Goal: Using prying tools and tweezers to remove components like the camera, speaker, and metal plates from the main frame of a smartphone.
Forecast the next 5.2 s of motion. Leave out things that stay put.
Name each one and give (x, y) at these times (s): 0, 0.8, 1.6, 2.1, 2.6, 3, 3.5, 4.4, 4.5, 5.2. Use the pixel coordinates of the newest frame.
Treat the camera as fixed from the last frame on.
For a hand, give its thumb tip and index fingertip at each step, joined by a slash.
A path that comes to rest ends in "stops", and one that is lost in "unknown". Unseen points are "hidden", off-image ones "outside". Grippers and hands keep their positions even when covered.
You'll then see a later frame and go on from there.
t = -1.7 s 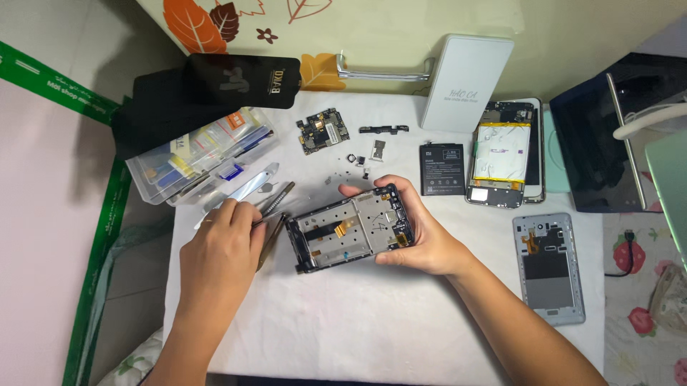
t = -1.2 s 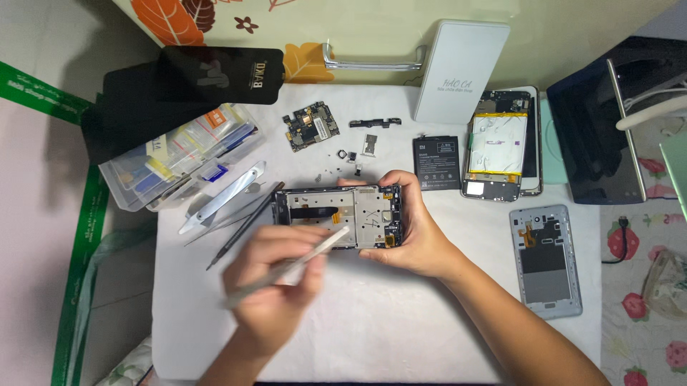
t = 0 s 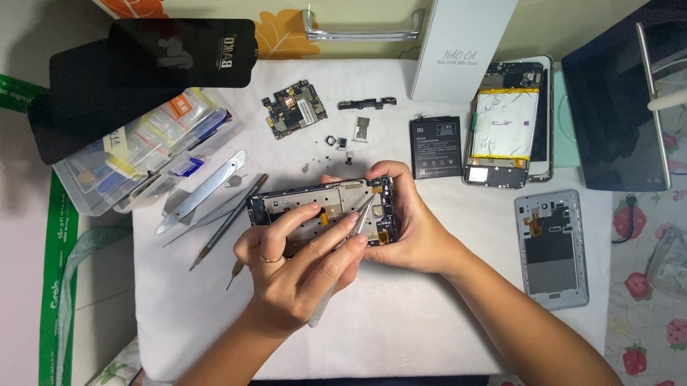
smartphone main frame: (323, 216) (330, 219) (367, 235) (334, 241) (330, 225) stops
straight perforated metal tweezers: (342, 257) (334, 256) (217, 196) (208, 201) stops
silver craft knife with brass ends: (229, 222) (229, 222) (229, 222) (229, 216) (304, 273) (310, 265) (319, 266) (307, 258) (305, 257) (299, 252)
left hand: (357, 247)/(361, 239) (347, 259)/(353, 244) (240, 245)/(230, 197) (231, 215)/(212, 222) (321, 265)/(309, 265) (331, 268)/(312, 260) (334, 261)/(324, 260) (321, 256)/(313, 255) (321, 258)/(313, 254) (319, 251)/(310, 249)
right hand: (354, 250)/(368, 186) (359, 265)/(356, 183) (395, 248)/(372, 174) (371, 282)/(363, 197) (359, 270)/(368, 189) stops

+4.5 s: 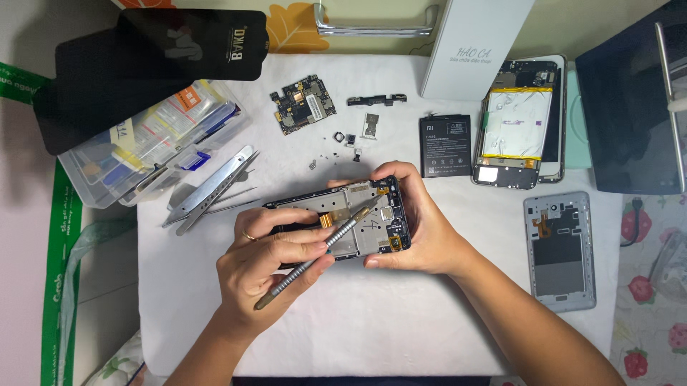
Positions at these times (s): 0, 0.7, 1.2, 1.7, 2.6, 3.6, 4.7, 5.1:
silver craft knife with brass ends: (317, 253) (311, 247) (310, 247) (307, 245) (307, 241) (307, 240) (306, 236) (313, 239)
left hand: (329, 254)/(321, 251) (327, 247)/(319, 245) (327, 246)/(317, 241) (321, 247)/(313, 243) (325, 244)/(313, 241) (323, 243)/(313, 237) (322, 242)/(312, 238) (328, 242)/(318, 243)
right hand: (366, 266)/(372, 186) (366, 265)/(366, 183) (367, 265)/(365, 183) (366, 264)/(366, 186) (364, 257)/(363, 181) stops

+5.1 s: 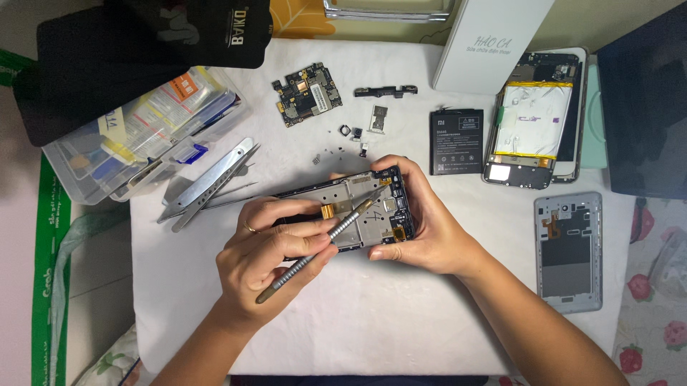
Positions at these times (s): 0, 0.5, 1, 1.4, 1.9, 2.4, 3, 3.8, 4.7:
silver craft knife with brass ends: (320, 244) (335, 247) (337, 247) (334, 246) (334, 244) (333, 246) (328, 244) (323, 239) (331, 247)
left hand: (333, 244)/(323, 246) (347, 244)/(333, 251) (353, 245)/(338, 248) (345, 243)/(336, 248) (346, 242)/(337, 247) (344, 245)/(335, 248) (343, 246)/(327, 246) (332, 242)/(325, 238) (340, 244)/(330, 247)
right hand: (371, 259)/(371, 173) (369, 253)/(376, 168) (368, 252)/(378, 168) (367, 252)/(376, 167) (367, 250)/(378, 164) (368, 252)/(377, 165) (370, 254)/(375, 166) (372, 252)/(376, 165) (372, 238)/(373, 170)

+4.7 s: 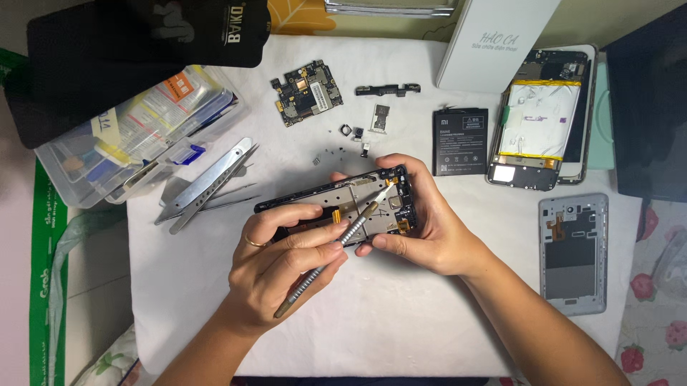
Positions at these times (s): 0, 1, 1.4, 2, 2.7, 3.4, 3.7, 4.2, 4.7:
smartphone main frame: (339, 210) (338, 211) (338, 213) (341, 211) (404, 237) (404, 246) (408, 246) (407, 250) (408, 252)
silver craft knife with brass ends: (333, 250) (331, 250) (333, 252) (328, 255) (292, 216) (309, 238) (297, 210) (290, 181) (291, 183)
left hand: (341, 247)/(331, 250) (343, 249)/(334, 248) (339, 251)/(331, 252) (331, 253)/(326, 256) (348, 207)/(324, 199) (360, 220)/(341, 221) (356, 208)/(340, 191) (350, 201)/(334, 176) (353, 201)/(337, 179)
right hand: (374, 241)/(376, 171) (372, 242)/(376, 169) (371, 244)/(377, 175) (373, 243)/(377, 167) (475, 177)/(372, 172) (446, 173)/(364, 182) (457, 174)/(367, 193) (452, 174)/(360, 206) (447, 168)/(361, 208)

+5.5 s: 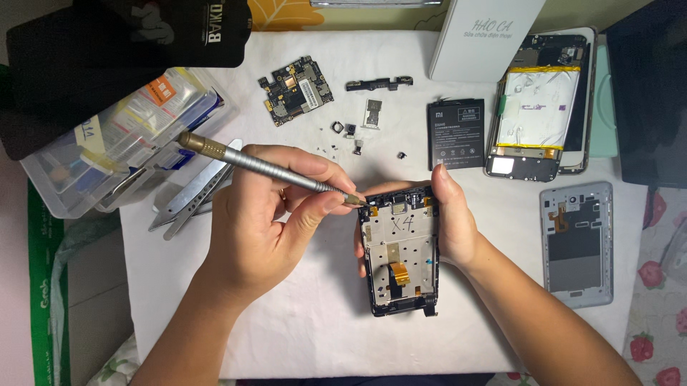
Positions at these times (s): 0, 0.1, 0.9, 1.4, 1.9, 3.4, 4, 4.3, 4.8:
smartphone main frame: (400, 251) (399, 251) (397, 265) (396, 271) (397, 270) (396, 266) (397, 262) stops
silver craft knife with brass ends: (276, 173) (276, 172) (301, 182) (307, 181) (295, 176) (287, 166) (284, 175) stops
left hand: (337, 196)/(314, 171) (335, 194)/(319, 172) (340, 211)/(330, 197) (343, 212)/(330, 198) (338, 205)/(326, 189) (331, 201)/(322, 182) (331, 201)/(320, 185) (327, 197)/(319, 183) (333, 200)/(319, 183)
right hand: (438, 167)/(352, 208) (438, 166)/(353, 207) (430, 185)/(345, 213) (422, 190)/(344, 219) (425, 188)/(346, 218) (419, 187)/(348, 221) (424, 176)/(349, 214) stops

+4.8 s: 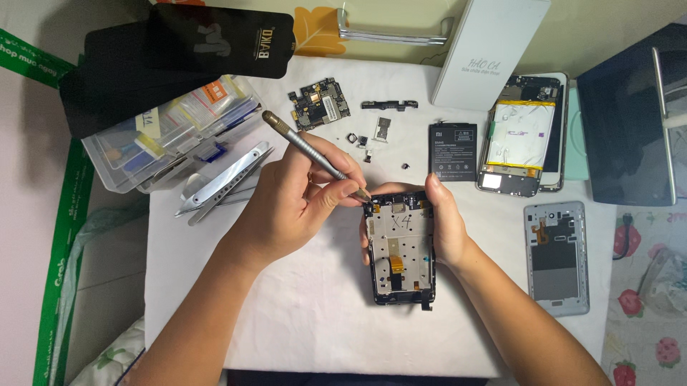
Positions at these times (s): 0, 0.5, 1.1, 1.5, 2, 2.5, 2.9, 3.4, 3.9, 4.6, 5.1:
straight perforated metal tweezers: (230, 188) (230, 188) (230, 188) (230, 188) (230, 188) (230, 188) (230, 188) (245, 197) (249, 194) (257, 188) (257, 188)
silver craft knife with brass ends: (317, 159) (313, 166) (317, 174) (313, 161) (311, 161) (240, 183) (238, 222) stops
flat metal prying tool: (223, 178) (223, 178) (223, 178) (223, 178) (223, 178) (223, 178) (223, 179) (219, 187) (261, 129) (332, 151) (341, 162)
left hand: (353, 183)/(343, 169) (349, 187)/(341, 173) (354, 192)/(344, 180) (348, 182)/(338, 171) (349, 179)/(336, 168) (237, 217)/(231, 203) (204, 198)/(203, 193) (207, 201)/(197, 205) (304, 174)/(284, 138) (372, 173)/(351, 153) (377, 176)/(357, 168)
right hand: (427, 174)/(360, 207) (430, 173)/(364, 205) (431, 172)/(368, 203) (432, 174)/(369, 200) (433, 172)/(373, 199) (439, 169)/(373, 202) (438, 171)/(368, 204) (442, 178)/(363, 208) (442, 179)/(360, 210) (436, 170)/(362, 206) (436, 171)/(363, 201)

